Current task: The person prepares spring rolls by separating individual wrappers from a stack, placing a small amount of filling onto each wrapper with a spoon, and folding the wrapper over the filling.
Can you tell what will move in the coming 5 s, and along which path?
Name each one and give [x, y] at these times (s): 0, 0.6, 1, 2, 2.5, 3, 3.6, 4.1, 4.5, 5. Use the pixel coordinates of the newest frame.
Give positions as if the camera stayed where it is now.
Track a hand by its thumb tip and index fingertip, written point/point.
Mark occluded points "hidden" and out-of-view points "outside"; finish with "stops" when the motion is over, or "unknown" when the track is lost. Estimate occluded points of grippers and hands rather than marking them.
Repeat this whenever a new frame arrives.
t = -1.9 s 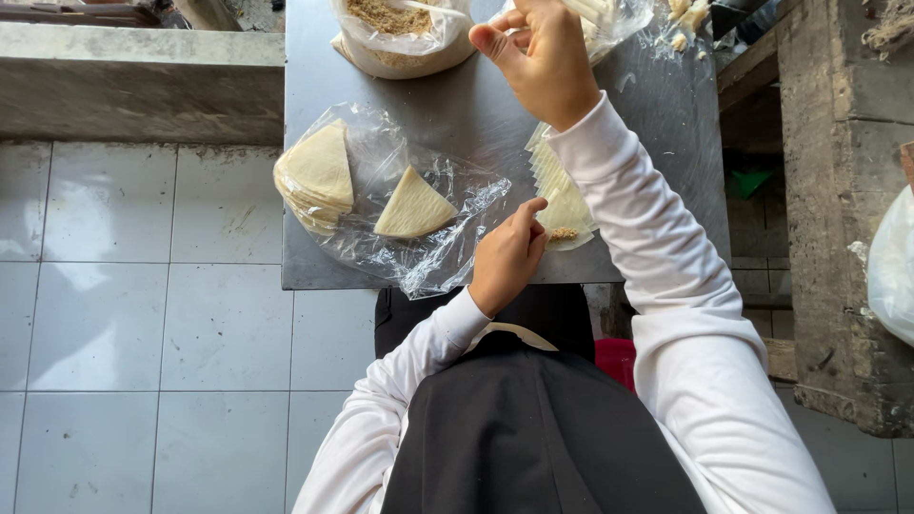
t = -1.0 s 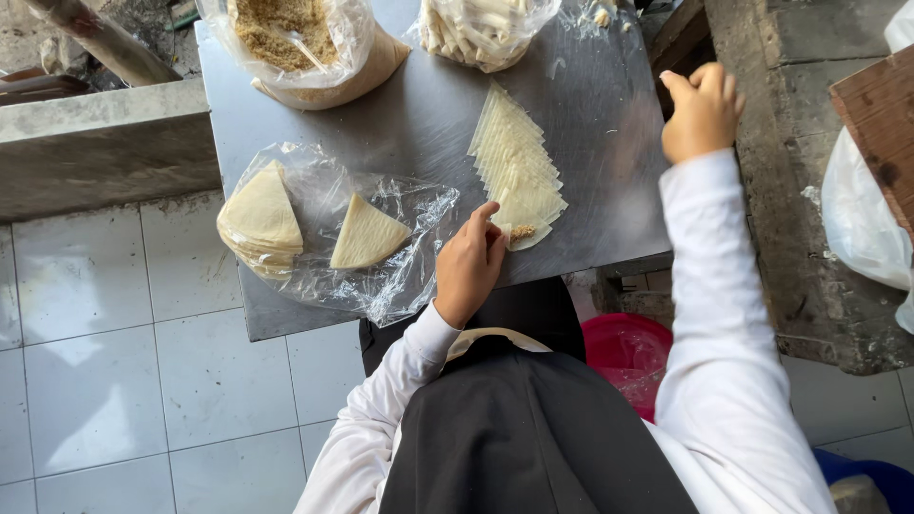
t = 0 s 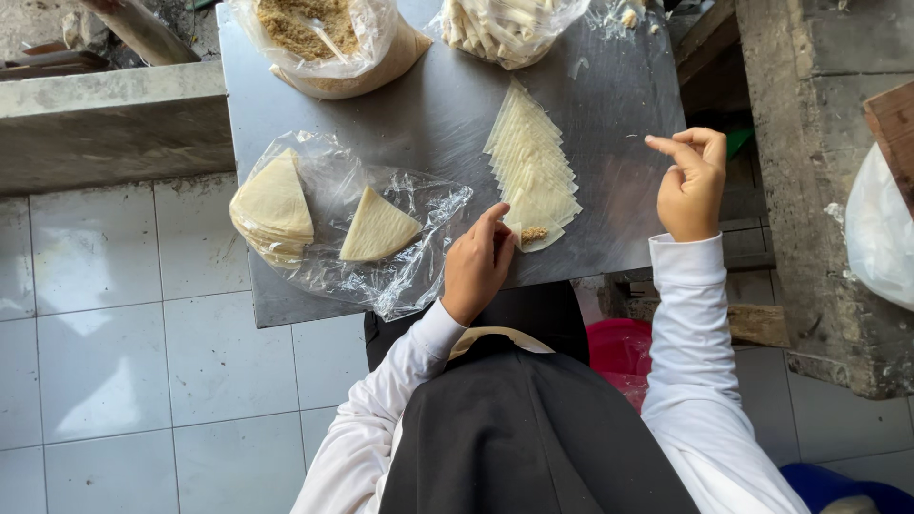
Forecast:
left hand: [513, 237]/[506, 207] [511, 237]/[504, 205] [514, 240]/[506, 208] [528, 242]/[525, 211] [521, 246]/[520, 211] [520, 258]/[521, 217] [522, 237]/[518, 208] [523, 237]/[520, 209] [519, 227]/[506, 199] [515, 226]/[514, 201]
right hand: [682, 167]/[650, 144] [714, 58]/[680, 63] [712, 78]/[690, 68] [561, 232]/[569, 229] [537, 239]/[537, 227] [534, 245]/[529, 232] [529, 232]/[530, 225] [533, 234]/[537, 222] [528, 227]/[538, 220] [532, 226]/[537, 218]

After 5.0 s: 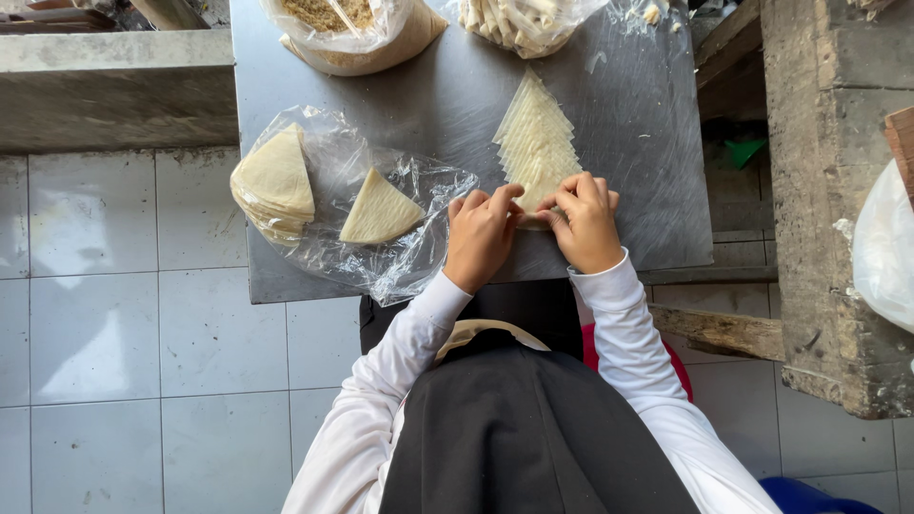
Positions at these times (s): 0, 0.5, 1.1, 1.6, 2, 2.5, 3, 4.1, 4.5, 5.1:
clear plastic spoon: [341, 16] [341, 16] [341, 16] [341, 16] [341, 16] [341, 16] [341, 16] outside outside outside
triangular spring roll wrapper: [533, 208] [532, 208] [532, 207] [527, 197] [515, 196] hidden hidden hidden hidden hidden
left hand: [519, 216]/[520, 189] [517, 213]/[520, 186] [517, 213]/[516, 184] [519, 189]/[497, 145] [513, 213]/[496, 169] [526, 234]/[507, 183] stops
right hand: [536, 217]/[542, 209] [536, 216]/[541, 207] [534, 216]/[541, 207] [528, 185]/[550, 175] [517, 199]/[524, 184] outside [352, 20]/[360, 1] outside [351, 22]/[368, 4] outside

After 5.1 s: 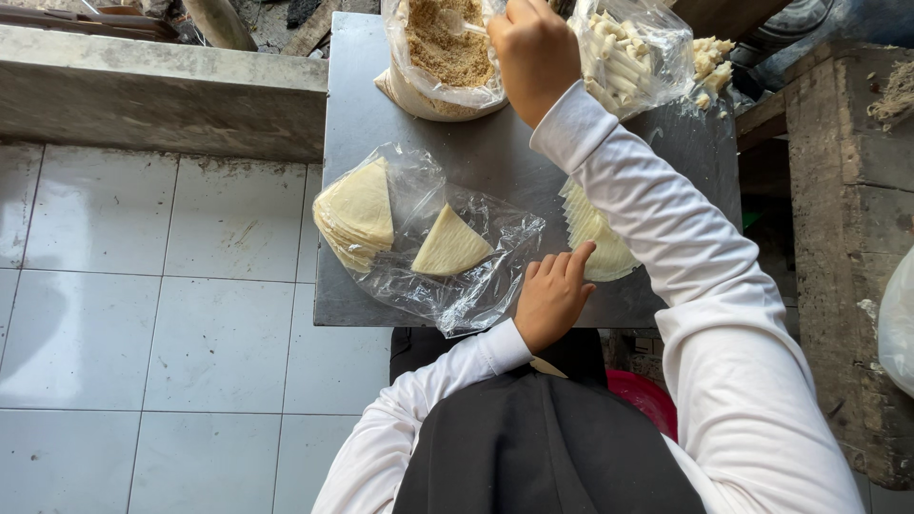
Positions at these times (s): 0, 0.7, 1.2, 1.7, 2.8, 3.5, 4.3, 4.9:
clear plastic spoon: [476, 27] [468, 40] [467, 49] [494, 38] [626, 262] [624, 266] [644, 160] [451, 45]
left hand: [593, 290]/[591, 243] [592, 290]/[591, 243] [593, 290]/[592, 243] [594, 291]/[593, 242] [590, 280]/[592, 244] [598, 279]/[602, 244] stops
right hand: [509, 32]/[505, 36] [494, 49]/[498, 44] [493, 51]/[495, 47] [545, 57]/[541, 55] [667, 271]/[666, 265] [682, 268]/[671, 266] [697, 193]/[703, 187] [605, 90]/[622, 100]

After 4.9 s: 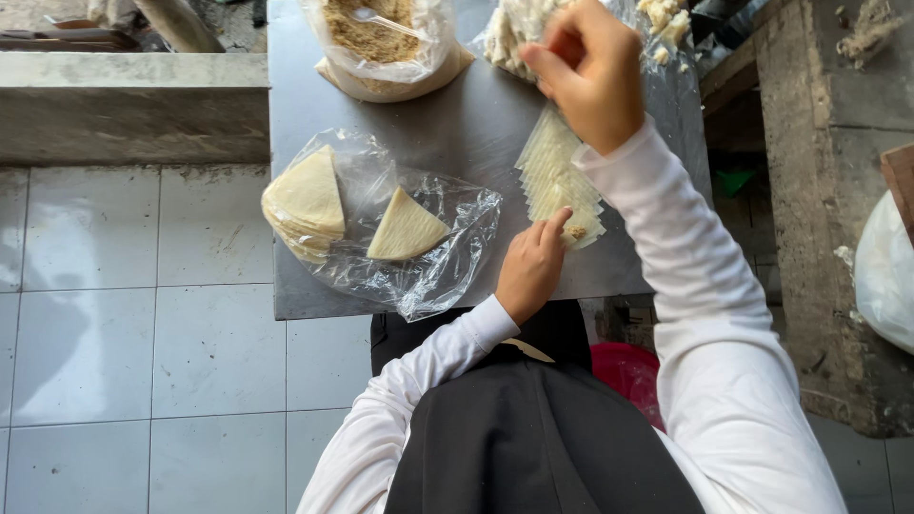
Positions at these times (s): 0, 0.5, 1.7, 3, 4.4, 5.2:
left hand: [563, 243]/[566, 209] [565, 245]/[568, 213] [567, 247]/[568, 212] [563, 249]/[580, 223] [566, 226]/[559, 205] [557, 223]/[557, 195]
right hand: [531, 50]/[551, 59] [602, 242]/[610, 234] [603, 238]/[609, 236] [586, 240]/[580, 232] [574, 225]/[580, 220] [570, 221]/[576, 215]

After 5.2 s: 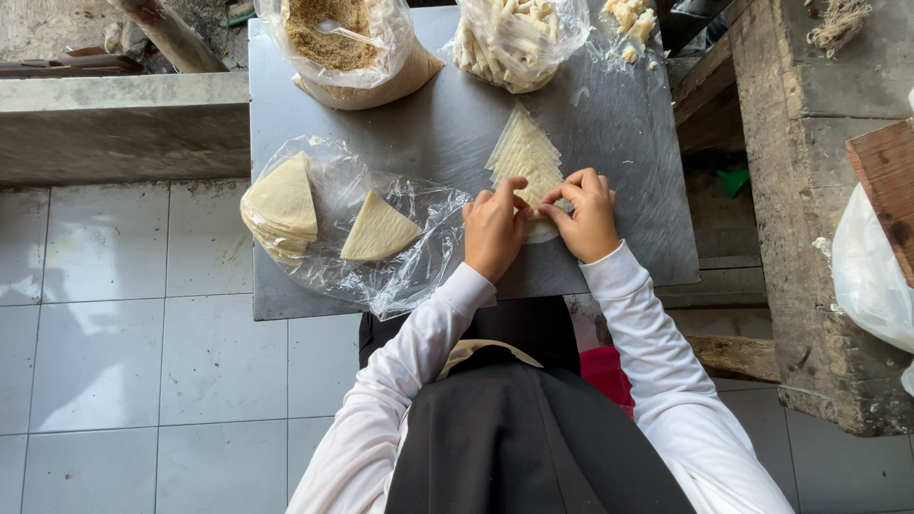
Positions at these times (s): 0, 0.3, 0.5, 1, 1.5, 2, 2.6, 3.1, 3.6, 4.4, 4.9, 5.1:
clear plastic spoon: [347, 33] [347, 33] [347, 33] [347, 33] [347, 33] [347, 33] [347, 33] [329, 23] [348, 16] [350, 34] [356, 36] [359, 30]
triangular spring roll wrapper: [540, 204] [537, 209] [536, 211] [534, 210] [531, 210] [553, 39] hidden hidden hidden hidden hidden hidden
left hand: [526, 212]/[524, 184] [525, 213]/[526, 194] [524, 212]/[517, 187] [525, 213]/[522, 193] [516, 229]/[501, 193] [518, 237]/[511, 200] [506, 222]/[499, 195] [503, 229]/[491, 190] stops
right hand: [540, 211]/[546, 204] [544, 215]/[547, 209] [539, 217]/[547, 208] [539, 213]/[547, 206] [532, 205]/[544, 190] [566, 28]/[563, 33] [353, 53]/[358, 26] [343, 11]/[346, 15] [329, 5]/outside [357, 22]/[350, 13] [368, 28]/[363, 21] [376, 20]/[370, 11]

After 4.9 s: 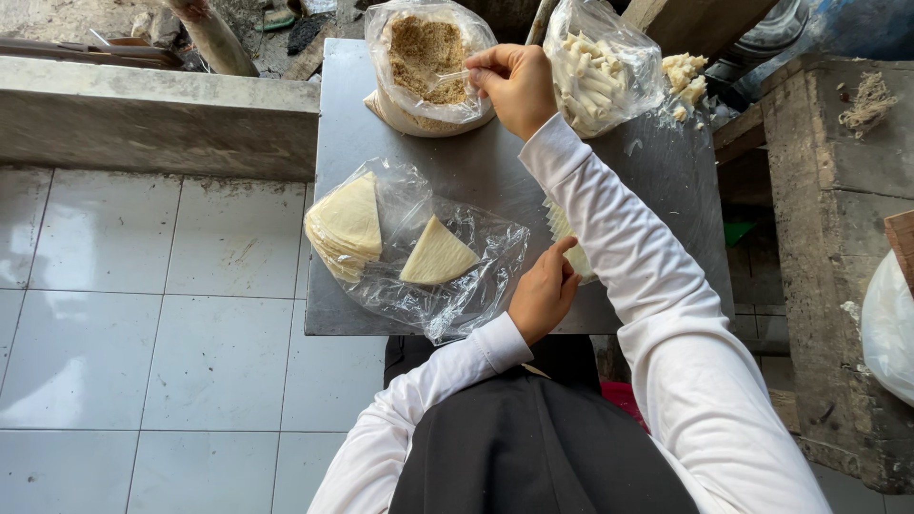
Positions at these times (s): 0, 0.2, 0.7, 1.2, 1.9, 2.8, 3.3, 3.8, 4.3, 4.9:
clear plastic spoon: [451, 74] [457, 70] [510, 79] [629, 240] [623, 268] [564, 115] [479, 107] stops
left hand: [577, 276]/[572, 239] [577, 277]/[572, 239] [583, 286]/[576, 243] [579, 283]/[571, 244] [580, 277]/[576, 239] [586, 276]/[592, 243] stops
right hand: [473, 71]/[469, 64] [483, 65]/[479, 57] [564, 84]/[559, 75] [672, 245]/[669, 236] [659, 267]/[655, 267] [602, 118]/[619, 117] [569, 104]/[571, 88] [625, 277]/[635, 269] [620, 273]/[630, 268] [621, 271]/[626, 271]

